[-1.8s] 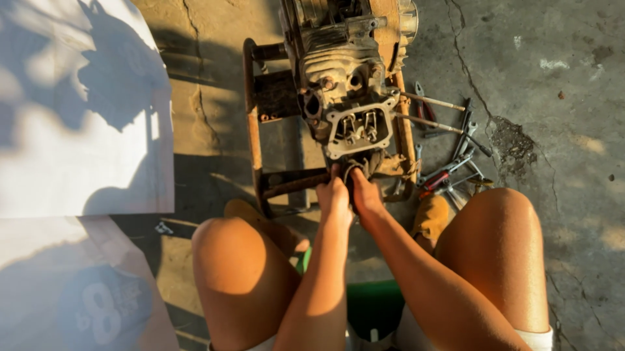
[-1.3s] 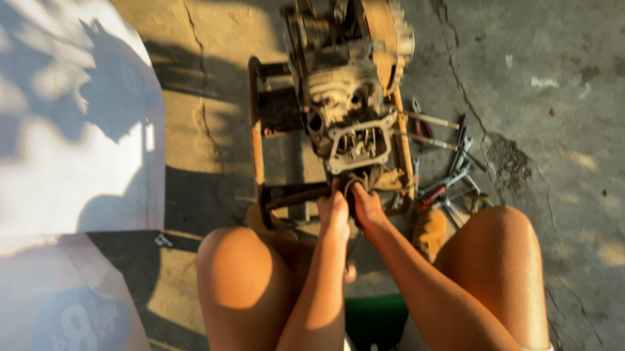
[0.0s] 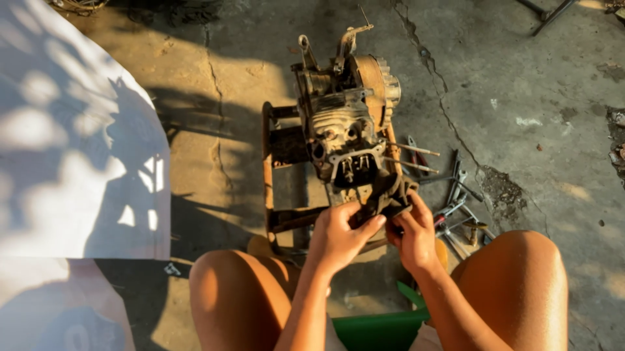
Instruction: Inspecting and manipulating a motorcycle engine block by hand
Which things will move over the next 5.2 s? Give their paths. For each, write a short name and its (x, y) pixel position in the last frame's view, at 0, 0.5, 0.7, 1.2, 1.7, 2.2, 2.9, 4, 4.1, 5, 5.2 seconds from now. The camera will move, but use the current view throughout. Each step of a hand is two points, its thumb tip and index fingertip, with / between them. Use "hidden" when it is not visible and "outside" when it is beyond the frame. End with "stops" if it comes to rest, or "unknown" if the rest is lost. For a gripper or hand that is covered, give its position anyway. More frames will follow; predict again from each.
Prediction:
dark dirty rag: (388, 200) (375, 173) (379, 173) (370, 193) (365, 180) (369, 183) (364, 174) (355, 206) (350, 204) (347, 178) (349, 182)
left hand: (383, 219)/(360, 233) (361, 188)/(348, 197) (360, 180)/(344, 201) (366, 188)/(354, 201) (352, 160)/(335, 192) (359, 176)/(335, 198) (352, 175)/(342, 167) (339, 182)/(337, 178) (336, 183)/(332, 183) stops
right hand: (398, 214)/(401, 192) (361, 198)/(381, 193) (378, 202)/(392, 206) (376, 206)/(382, 201) (369, 179)/(382, 177) (372, 175)/(389, 182) (377, 174)/(382, 174) (362, 210)/(366, 211) (352, 213)/(359, 218) (355, 177)/(366, 179) (360, 180)/(365, 184)

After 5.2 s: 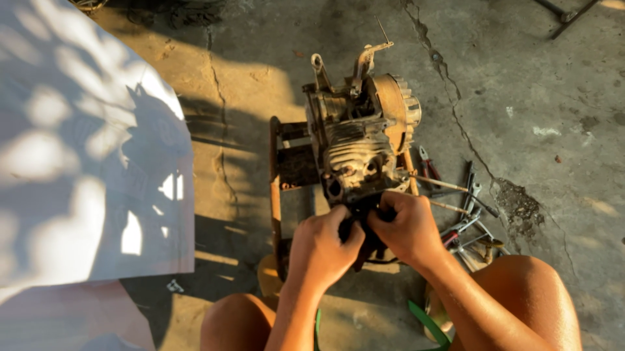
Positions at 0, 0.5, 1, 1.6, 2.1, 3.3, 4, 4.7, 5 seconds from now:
dark dirty rag: (363, 221) (361, 221) (387, 259) (373, 209) (369, 214) (391, 212) (390, 214) stops
left hand: (354, 227)/(345, 230) (354, 227)/(351, 217) (330, 219)/(334, 206) (352, 197)/(341, 191) (348, 200)/(342, 190) (375, 202)/(373, 195) (376, 213)/(372, 207) stops
right hand: (375, 218)/(381, 223) (371, 218)/(374, 223) (389, 266)/(405, 274) (402, 193)/(408, 184) (386, 207)/(393, 197) (398, 199)/(400, 192) (403, 197)/(399, 183) stops

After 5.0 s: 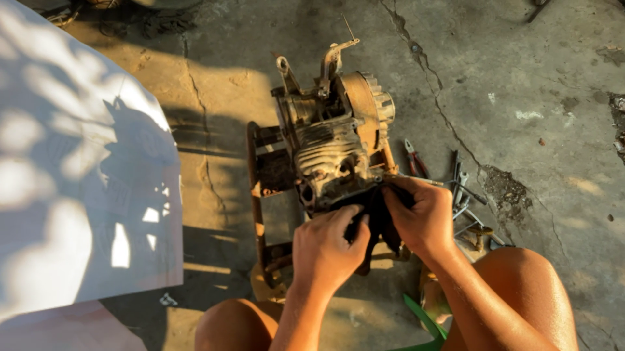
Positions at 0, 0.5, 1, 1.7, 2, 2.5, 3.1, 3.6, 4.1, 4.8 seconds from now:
dark dirty rag: (375, 216) (374, 217) (349, 216) (361, 214) (343, 220) (334, 232) (321, 281) (325, 240) (326, 230) (321, 225)
left hand: (360, 218)/(353, 208) (358, 227)/(346, 213) (338, 207)/(314, 229) (346, 215)/(318, 226) (326, 215)/(301, 238) (319, 235)/(300, 247) (308, 292)/(319, 278) (307, 224)/(303, 201) (314, 204)/(303, 199) (318, 199)/(302, 195)
right hand: (391, 195)/(387, 179) (392, 194)/(388, 181) (350, 207)/(378, 211) (374, 195)/(405, 192) (353, 196)/(382, 201) (346, 227)/(372, 227) (344, 291)/(321, 256) (331, 249)/(325, 221) (340, 243)/(335, 229) (336, 243)/(333, 231)

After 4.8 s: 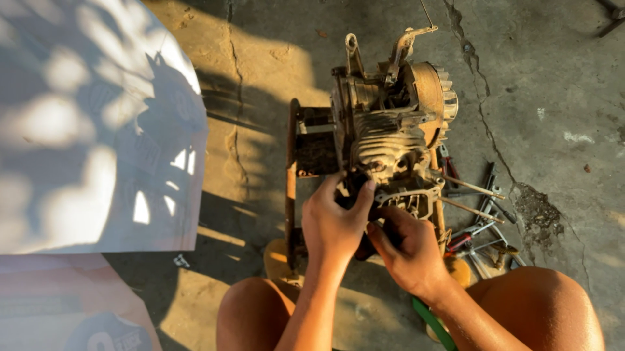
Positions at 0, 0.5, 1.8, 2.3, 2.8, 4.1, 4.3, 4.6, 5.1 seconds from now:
dark dirty rag: (364, 213) (368, 213) (367, 252) (393, 213) (465, 209) (417, 215) (437, 211) (401, 240) (391, 238)
tubular steel socket wrench: hidden hidden hidden hidden hidden hidden hidden (418, 273) (293, 212)
left hand: (370, 186)/(351, 179) (362, 186)/(352, 176) (378, 251)/(390, 209) (375, 214)/(375, 198) (438, 257)/(424, 203) (407, 258)/(393, 249) (414, 267)/(408, 263) (414, 283)/(412, 269) (331, 205)/(306, 204)
right hand: (374, 233)/(371, 221) (377, 233)/(370, 224) (368, 262)/(362, 216) (384, 236)/(382, 202) (438, 215)/(428, 194) (424, 232)/(421, 205) (457, 222)/(446, 203) (412, 249)/(401, 247) (444, 286)/(454, 288)

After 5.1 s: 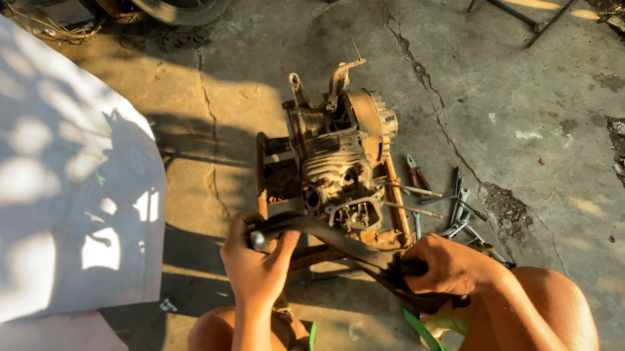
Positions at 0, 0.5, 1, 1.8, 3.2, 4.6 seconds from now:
dark dirty rag: (356, 252) (353, 271) (361, 253) (380, 272) stops
tubular steel socket wrench: (258, 240) (267, 262) (340, 257) (335, 237) (323, 226) (332, 239)
left hand: (293, 229)/(270, 231) (250, 225)/(281, 253) (343, 236)/(371, 234) (352, 233)/(368, 228) (335, 222)/(325, 213) (344, 242)/(331, 205)
right hand: (416, 290)/(424, 291) (395, 295)/(398, 291) (364, 285)/(348, 249) (364, 262)/(372, 266) (407, 174)/(389, 138) (383, 167)/(386, 129)

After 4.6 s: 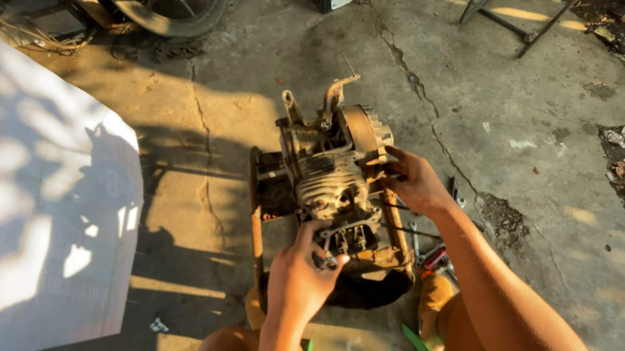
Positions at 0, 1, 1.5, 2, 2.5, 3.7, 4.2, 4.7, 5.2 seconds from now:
left hand: (339, 264)/(326, 225) (343, 263)/(321, 224) (344, 260)/(326, 231) (349, 259)/(324, 233) (347, 258)/(325, 231) (343, 257)/(314, 233) (344, 256)/(317, 230) (344, 256)/(320, 230) (344, 263)/(316, 216)
right hand: (379, 183)/(382, 143) (379, 182)/(389, 172) (387, 192)/(388, 182) (387, 186)/(380, 176) (387, 197)/(385, 190) (390, 175)/(380, 156) (413, 157)/(412, 145) (374, 185)/(366, 178) (393, 173)/(383, 172)

